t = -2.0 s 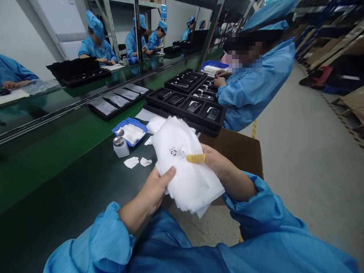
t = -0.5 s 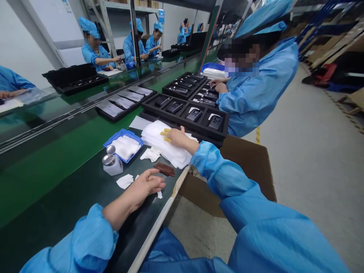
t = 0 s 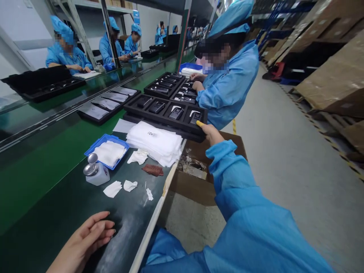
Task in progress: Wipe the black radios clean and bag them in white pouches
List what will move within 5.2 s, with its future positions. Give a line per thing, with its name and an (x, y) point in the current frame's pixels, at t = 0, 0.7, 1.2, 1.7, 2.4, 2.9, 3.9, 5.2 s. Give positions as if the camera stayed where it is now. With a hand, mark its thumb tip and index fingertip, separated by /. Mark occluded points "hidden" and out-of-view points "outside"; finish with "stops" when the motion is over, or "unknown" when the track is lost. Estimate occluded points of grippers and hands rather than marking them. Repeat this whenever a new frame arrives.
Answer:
black foam tray: (167, 111) (164, 113) (172, 119) (118, 171) outside outside stops
black radio: (195, 117) (191, 118) (211, 122) (261, 196) outside outside outside outside
black radio: (176, 112) (171, 113) (165, 116) (144, 126) outside outside outside outside
black radio: (157, 107) (154, 106) (136, 106) (67, 106) outside outside stops
black radio: (144, 102) (139, 102) (115, 100) (2, 91) hidden hidden hidden hidden
left hand: (106, 218)/(109, 213) (124, 219)/(127, 216) (154, 128)/(159, 135) (13, 167)/(40, 171) unknown
right hand: (199, 121)/(202, 122) (197, 114)/(194, 114) (214, 125)/(209, 121) (259, 197)/(236, 171) outside/(59, 267) (75, 259)/(84, 223) outside/(76, 255) outside/(54, 248)

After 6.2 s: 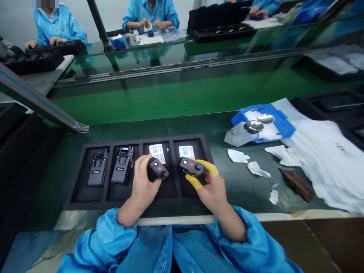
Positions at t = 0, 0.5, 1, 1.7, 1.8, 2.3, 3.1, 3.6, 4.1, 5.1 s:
black radio: (192, 168) (203, 166) (206, 165) (189, 145) (190, 146) stops
black radio: (158, 169) (154, 170) (160, 161) (160, 146) stops
black radio: (122, 165) (122, 165) (122, 165) (122, 165) (122, 165) (124, 160) (123, 159) (139, 161) (136, 163) (140, 178)
left hand: (156, 172)/(151, 154) (164, 176)/(155, 155) (160, 172)/(139, 142) (155, 156)/(151, 139) (149, 161)/(146, 143) (132, 176)/(125, 155) (128, 173)/(115, 161) (105, 171)/(97, 158) (104, 168)/(88, 152) (108, 176)/(77, 160)
right hand: (187, 173)/(192, 160) (205, 161)/(198, 163) (207, 163)/(200, 162) (191, 149)/(194, 133) (191, 151)/(192, 135) (154, 177)/(148, 163) (127, 172)/(127, 163) (129, 175)/(138, 162) (128, 179)/(137, 164) (132, 182)/(129, 172)

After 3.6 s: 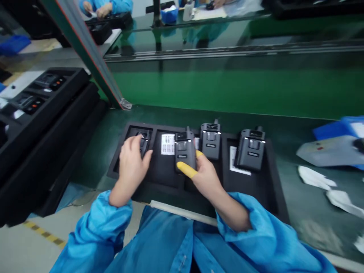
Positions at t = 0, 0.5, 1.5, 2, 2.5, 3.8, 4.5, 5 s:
black radio: (185, 150) (180, 152) (187, 169) (189, 160) (193, 156) (167, 134) (169, 139) (169, 139)
black radio: (142, 142) (137, 141) (140, 153) (139, 148) (159, 153) (139, 133) (145, 139) (145, 139)
left hand: (150, 151)/(144, 137) (144, 148)/(131, 129) (154, 158)/(132, 134) (130, 143)/(141, 133) (169, 175)/(142, 129) (138, 124)/(140, 125) (188, 196)/(189, 184) unknown
right hand: (176, 162)/(182, 151) (174, 166)/(181, 152) (181, 170)/(181, 160) (199, 156)/(186, 159) (199, 152)/(187, 159) (163, 137)/(171, 122) (231, 184)/(224, 179) (278, 206)/(267, 195)

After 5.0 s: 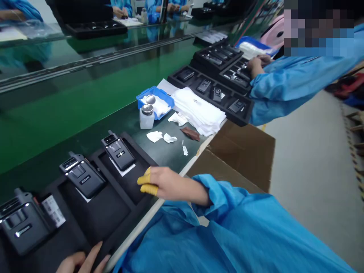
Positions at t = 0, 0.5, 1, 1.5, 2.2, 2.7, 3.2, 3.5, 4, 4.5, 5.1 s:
black radio: (119, 152) (119, 152) (121, 143) (126, 169) (128, 180) (130, 184) (132, 183) (130, 181) (130, 180) (129, 186) (121, 170)
small white wipe: (169, 138) (170, 137) (148, 109) (137, 134) (121, 172) (125, 182) (127, 170) (125, 171) (131, 159) (134, 165) (147, 124)
right hand: (141, 184)/(139, 179) (175, 138)/(167, 139) (154, 109)/(147, 110) (145, 134)/(132, 134) (136, 168)/(127, 180) (136, 173)/(122, 190) (142, 163)/(126, 179) (139, 171)/(134, 180) (143, 161)/(138, 170) (144, 164)/(147, 175) (158, 126)/(149, 132)

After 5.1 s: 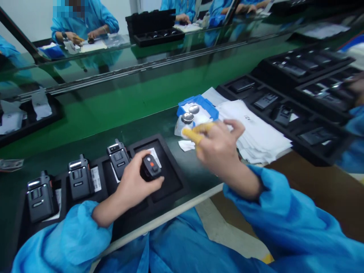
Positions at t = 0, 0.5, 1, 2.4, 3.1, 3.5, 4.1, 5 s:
black radio: (150, 167) (151, 152) (146, 151) stops
black radio: (119, 159) (119, 159) (118, 158) (115, 198) stops
small white wipe: (185, 132) (186, 117) (166, 137) (111, 188) (119, 183) (108, 194) (119, 195) (111, 193)
left hand: (159, 174)/(152, 151) (150, 147)/(142, 131) (126, 163)/(108, 136) (122, 207)/(119, 182) (120, 206)/(119, 183) (120, 208)/(118, 182) (121, 207)/(120, 183) (119, 210)/(120, 183)
right hand: (197, 137)/(185, 140) (199, 119)/(191, 121) (180, 142)/(164, 139) (122, 195)/(120, 199) (130, 189)/(127, 197) (121, 194)/(116, 202) (137, 189)/(123, 200) (127, 190)/(113, 203)

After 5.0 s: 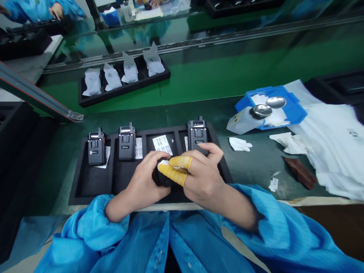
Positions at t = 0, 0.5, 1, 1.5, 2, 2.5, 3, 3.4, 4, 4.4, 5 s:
black radio: (163, 173) (164, 172) (163, 172) (164, 171) (164, 171) (162, 142) (159, 138) stops
black radio: (127, 143) (127, 143) (127, 143) (127, 143) (127, 143) (127, 143) (126, 138) (126, 162) (130, 167) stops
small white wipe: (163, 165) (169, 171) (174, 160) (169, 158) (181, 155) (186, 157) (182, 157) (154, 148) (129, 159) (138, 157) (133, 165)
left hand: (163, 182)/(171, 158) (165, 180)/(172, 158) (163, 179)/(170, 157) (168, 180)/(170, 157) (165, 178)/(172, 157) (169, 133)/(152, 113) (135, 139)/(120, 121) (139, 168)/(131, 145) (139, 172)/(137, 148) (140, 171)/(136, 147) (140, 174)/(138, 150)
right hand: (182, 168)/(164, 174) (191, 171)/(166, 172) (194, 167)/(176, 167) (186, 168)/(175, 173) (198, 163)/(189, 170) (205, 168)/(191, 169) (201, 165)/(189, 166) (169, 151)/(154, 151) (148, 161)/(124, 166) (158, 158)/(131, 160) (152, 165)/(140, 173)

